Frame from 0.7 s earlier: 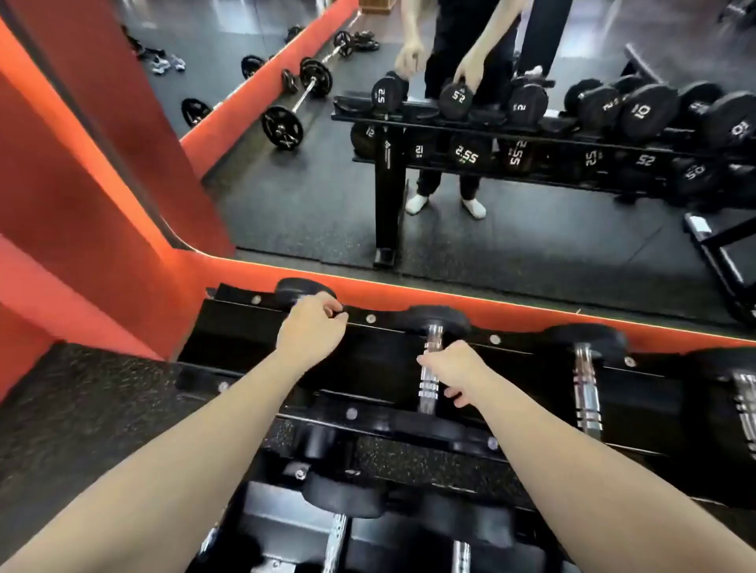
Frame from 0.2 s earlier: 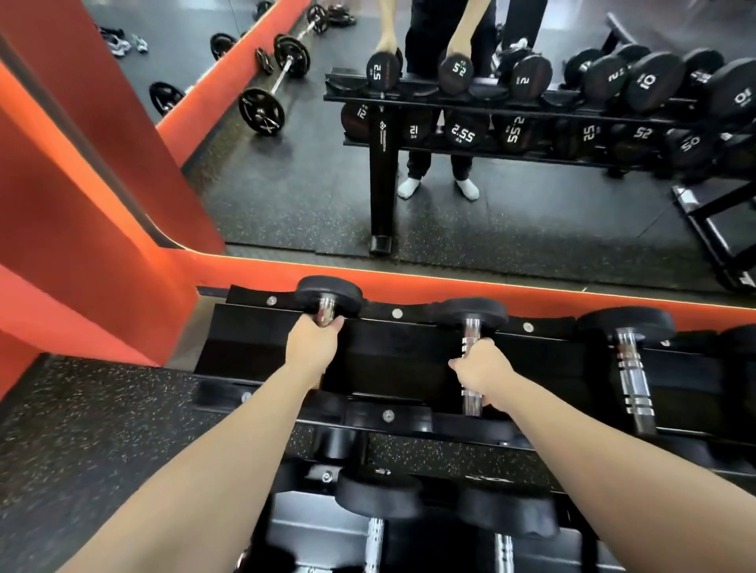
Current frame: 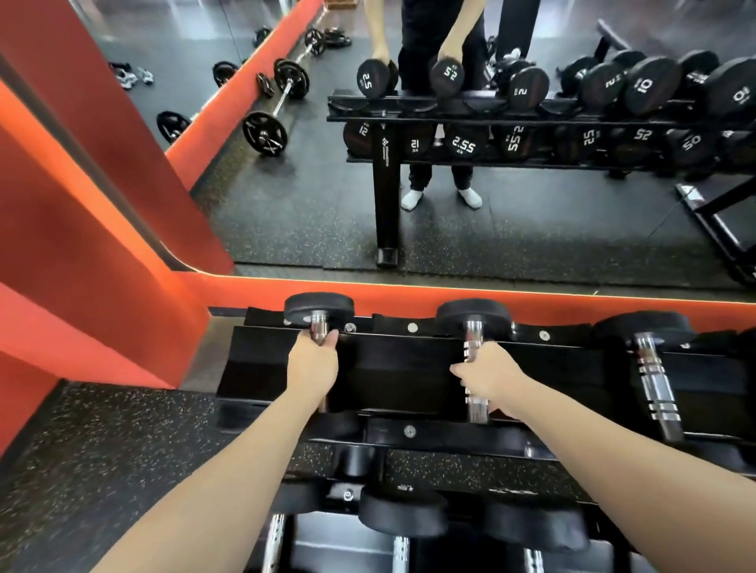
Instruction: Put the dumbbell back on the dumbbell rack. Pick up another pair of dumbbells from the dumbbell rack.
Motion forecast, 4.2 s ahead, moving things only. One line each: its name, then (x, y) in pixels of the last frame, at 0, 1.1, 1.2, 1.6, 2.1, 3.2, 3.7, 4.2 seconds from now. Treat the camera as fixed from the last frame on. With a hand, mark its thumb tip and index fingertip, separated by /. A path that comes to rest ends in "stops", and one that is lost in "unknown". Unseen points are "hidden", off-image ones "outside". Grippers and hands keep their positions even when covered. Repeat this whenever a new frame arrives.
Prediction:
small black 2.5 dumbbell: (317, 364) (265, 357) stops
small black 2.5 dumbbell: (475, 370) (413, 374) stops
black dumbbell with chrome handle: (657, 390) (657, 390) (657, 390) (657, 390) (645, 385) (569, 383) (548, 380) (553, 378)
black dumbbell with chrome handle: outside outside outside outside outside (735, 395) (738, 396) (744, 396)
left hand: (336, 330)/(328, 340) (429, 331)/(418, 341) (476, 334)/(468, 346) (685, 372)/(665, 385) (680, 369)/(662, 379) (599, 365)/(585, 371) (578, 364)/(554, 366) (587, 362)/(564, 366)
right hand: (454, 368)/(466, 376) (461, 345)/(468, 359) (516, 341)/(522, 356) outside outside (702, 396)/(737, 398) (704, 394)/(743, 396) (723, 390)/(732, 399)

